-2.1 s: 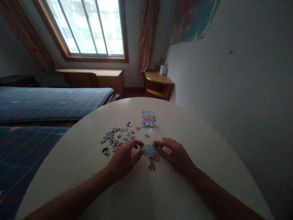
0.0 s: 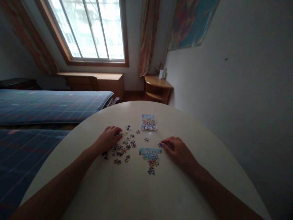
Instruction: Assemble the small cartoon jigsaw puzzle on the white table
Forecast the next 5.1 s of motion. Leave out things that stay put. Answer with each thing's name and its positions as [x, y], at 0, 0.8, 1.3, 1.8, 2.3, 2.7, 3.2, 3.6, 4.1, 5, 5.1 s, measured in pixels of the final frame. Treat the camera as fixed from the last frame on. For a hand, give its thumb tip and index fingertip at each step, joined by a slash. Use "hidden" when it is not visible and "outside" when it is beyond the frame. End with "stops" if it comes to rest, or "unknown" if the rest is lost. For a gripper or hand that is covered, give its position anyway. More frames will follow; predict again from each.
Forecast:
light blue jigsaw edge piece: hidden hidden hidden [123, 134] [123, 134] [132, 137] [137, 149] [141, 151] [147, 153] [139, 154] [138, 154]
left hand: [121, 135]/[122, 133] [121, 135]/[122, 134] [122, 135]/[122, 135] [122, 136]/[123, 136] [123, 137]/[124, 136] [130, 141]/[130, 140] [137, 151]/[137, 146] [141, 151]/[140, 152] [148, 156]/[144, 156] [135, 156]/[136, 154] [136, 157]/[137, 156]
right hand: [163, 144]/[161, 144] [163, 144]/[160, 144] [163, 145]/[160, 145] [163, 144]/[160, 144] [163, 145]/[161, 144] [161, 146]/[159, 145] [154, 167]/[148, 159] [151, 162]/[147, 154] [150, 158]/[148, 154] [149, 161]/[145, 155] [148, 164]/[144, 156]

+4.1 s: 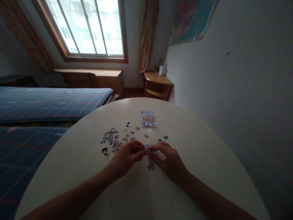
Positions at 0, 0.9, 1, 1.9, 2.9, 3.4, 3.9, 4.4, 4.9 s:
light blue jigsaw edge piece: [146, 149] [138, 150] [138, 150] [141, 152] stops
left hand: [148, 152]/[144, 152] [134, 152]/[136, 150] [136, 153]/[137, 152] [138, 153]/[140, 152] [138, 150]/[139, 142] [140, 149]/[140, 143] [119, 131]/[122, 128] [125, 132]/[125, 133] [122, 132]/[123, 129]
right hand: [150, 153]/[147, 150] [148, 157]/[144, 151] [148, 159]/[144, 152] [147, 162]/[143, 154] [152, 167]/[147, 155] [152, 164]/[148, 155] [159, 147]/[155, 142] stops

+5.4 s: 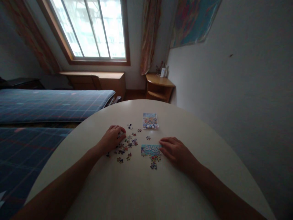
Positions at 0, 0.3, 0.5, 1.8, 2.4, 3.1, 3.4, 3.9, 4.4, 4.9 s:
yellow-green jigsaw piece: [125, 134] [126, 135] [131, 137] [146, 153] [147, 155] stops
left hand: [125, 135]/[125, 134] [126, 135]/[126, 135] [130, 137]/[132, 137] [143, 155]/[145, 150] [143, 159]/[147, 154] [144, 159]/[146, 157] [146, 158]/[146, 156] [148, 158]/[147, 156] [147, 158]/[147, 157] [140, 158]/[143, 155]
right hand: [160, 148]/[157, 143] [160, 148]/[158, 144] [161, 148]/[157, 143] [152, 163]/[147, 156] [152, 166]/[151, 159] [152, 166]/[151, 158] [153, 165]/[150, 157] [153, 165]/[150, 157] [154, 164]/[150, 158] [156, 163]/[152, 158]

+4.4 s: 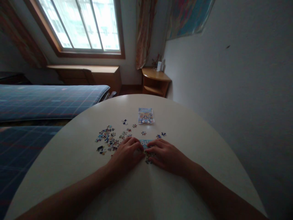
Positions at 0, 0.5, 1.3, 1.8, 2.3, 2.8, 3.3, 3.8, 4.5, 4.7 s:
left hand: [142, 153]/[142, 152] [136, 153]/[138, 151] [136, 154]/[142, 147] [134, 154]/[144, 150] [134, 154]/[144, 151] [134, 155]/[145, 151] [134, 155]/[144, 151] [134, 155]/[143, 151] [143, 154]/[145, 151] [143, 152]/[144, 152]
right hand: [150, 159]/[146, 153] [151, 158]/[147, 153] [151, 155]/[148, 151] [144, 157]/[143, 152] [145, 151]/[145, 152] [147, 153]/[147, 151] [148, 148]/[148, 150] [147, 153]/[148, 157] [150, 155]/[149, 153] [150, 154]/[149, 153]

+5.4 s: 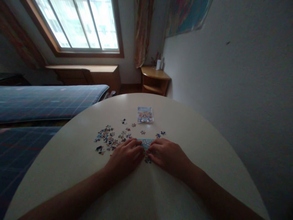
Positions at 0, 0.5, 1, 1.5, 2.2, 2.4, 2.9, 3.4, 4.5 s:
left hand: [142, 153]/[143, 152] [140, 152]/[143, 149] [136, 150]/[142, 147] [130, 140]/[133, 140] [119, 143]/[119, 143] [118, 142]/[119, 141] [117, 140]/[120, 139] [113, 135]/[116, 134] [119, 137]/[119, 138]
right hand: [150, 154]/[149, 153] [150, 155]/[149, 153] [150, 155]/[149, 154] [151, 156]/[150, 154] [162, 142]/[157, 141] [160, 141]/[157, 140] [161, 140]/[159, 139] stops

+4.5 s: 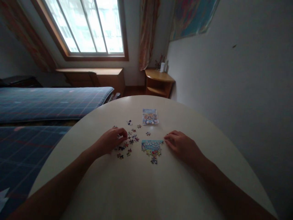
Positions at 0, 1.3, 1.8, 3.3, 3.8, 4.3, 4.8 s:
multicolored jigsaw piece: [126, 138] [145, 152] [144, 152] hidden hidden hidden hidden
left hand: [125, 137]/[125, 138] [140, 151]/[141, 152] [140, 151]/[140, 153] [148, 165]/[156, 155] [148, 165]/[156, 155] [147, 164]/[155, 155] [147, 168]/[156, 155]
right hand: [167, 140]/[165, 140] [152, 156]/[147, 155] [152, 163]/[146, 156] [170, 140]/[165, 137] [169, 139]/[165, 137] [169, 141]/[167, 133] [168, 138]/[168, 134]

